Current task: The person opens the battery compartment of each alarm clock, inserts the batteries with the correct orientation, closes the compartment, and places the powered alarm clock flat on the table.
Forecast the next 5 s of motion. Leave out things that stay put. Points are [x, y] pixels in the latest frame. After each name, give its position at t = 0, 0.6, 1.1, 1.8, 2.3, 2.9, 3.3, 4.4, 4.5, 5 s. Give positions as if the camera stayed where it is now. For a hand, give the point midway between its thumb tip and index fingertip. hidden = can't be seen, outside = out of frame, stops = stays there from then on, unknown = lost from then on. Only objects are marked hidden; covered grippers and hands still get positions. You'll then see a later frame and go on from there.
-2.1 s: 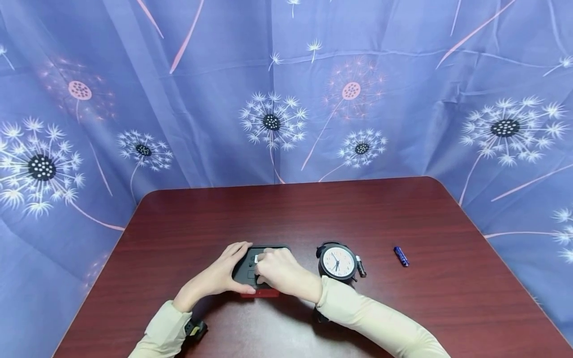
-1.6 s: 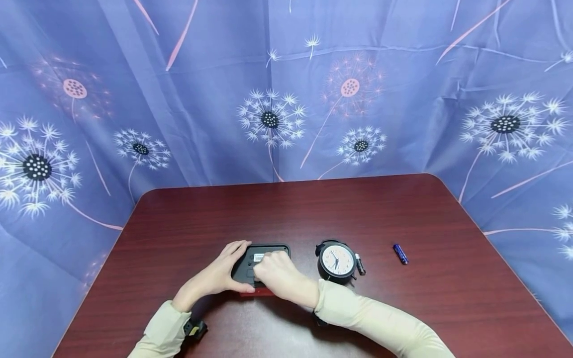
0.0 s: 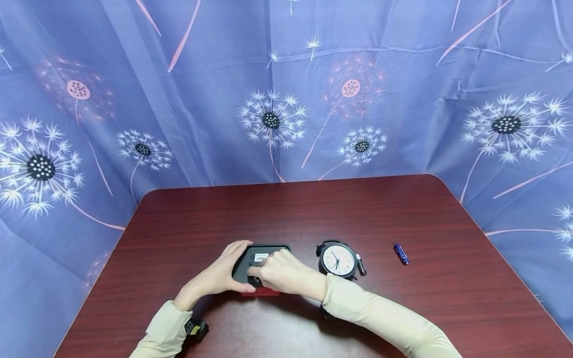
black battery compartment cover: [256, 282] [257, 282] [257, 273] [260, 272] [266, 276] [269, 280] [270, 282] [271, 284] [272, 286] [272, 292]
right hand: [262, 276] [263, 276] [260, 269] [267, 270] [271, 271] [277, 275] [279, 278] [279, 285] [279, 286] [280, 290]

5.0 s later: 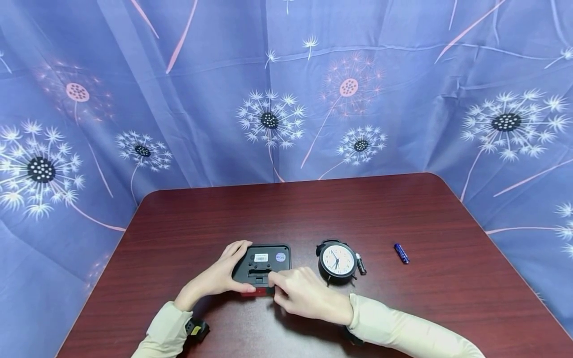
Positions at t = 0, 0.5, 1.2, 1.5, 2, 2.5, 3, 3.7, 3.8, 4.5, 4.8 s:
black battery compartment cover: [271, 291] [271, 297] [276, 305] [278, 310] [279, 311] [281, 313] stops
right hand: [279, 290] [279, 297] [280, 306] [283, 309] [284, 312] [287, 315] [286, 315] [286, 317] [286, 317] [284, 308] [292, 289]

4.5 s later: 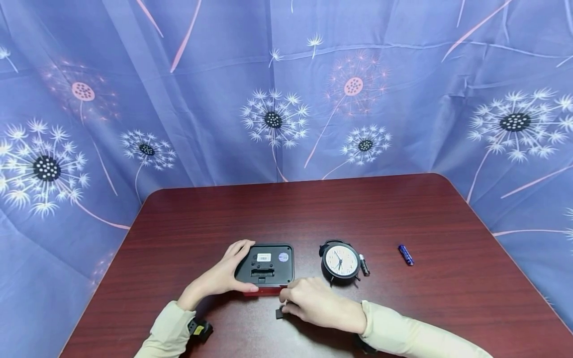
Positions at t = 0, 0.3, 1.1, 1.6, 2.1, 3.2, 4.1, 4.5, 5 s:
right hand: [287, 308] [294, 290] [322, 255] [337, 248] [359, 241] [367, 258] [369, 255] [369, 247] [370, 242]

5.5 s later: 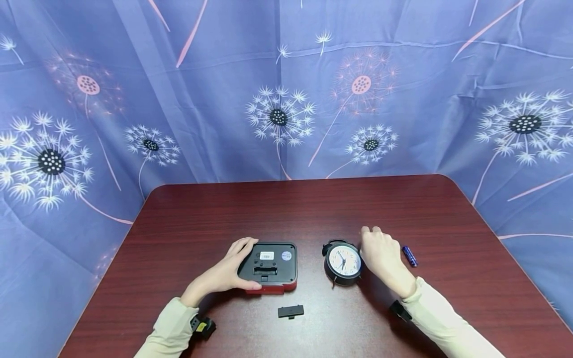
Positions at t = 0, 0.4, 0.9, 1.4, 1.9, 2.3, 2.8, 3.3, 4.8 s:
black and silver battery: hidden hidden hidden hidden hidden [313, 248] [303, 256] [290, 259] [268, 271]
right hand: [370, 241] [360, 236] [352, 236] [336, 238] [323, 244] [317, 248] [300, 256] [288, 259] [273, 268]

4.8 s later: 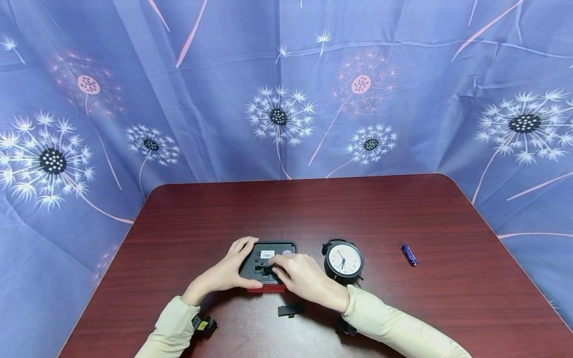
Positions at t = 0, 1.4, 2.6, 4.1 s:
right hand: [273, 266] [276, 270] [276, 278] [280, 282]

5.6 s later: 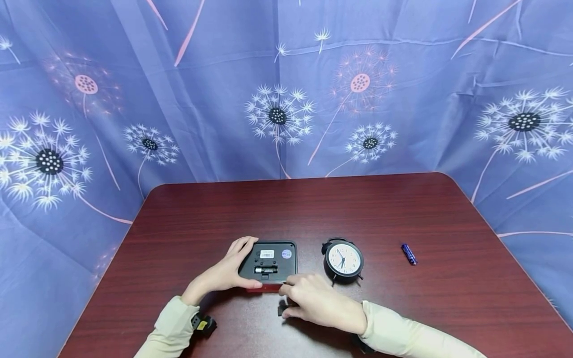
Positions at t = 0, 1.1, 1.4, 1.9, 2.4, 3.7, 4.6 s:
black battery compartment cover: [284, 309] [284, 307] [280, 302] [277, 299] [270, 288] [261, 270] [262, 269]
right hand: [287, 309] [291, 309] [292, 302] [286, 299] [276, 290] [271, 274] [270, 278]

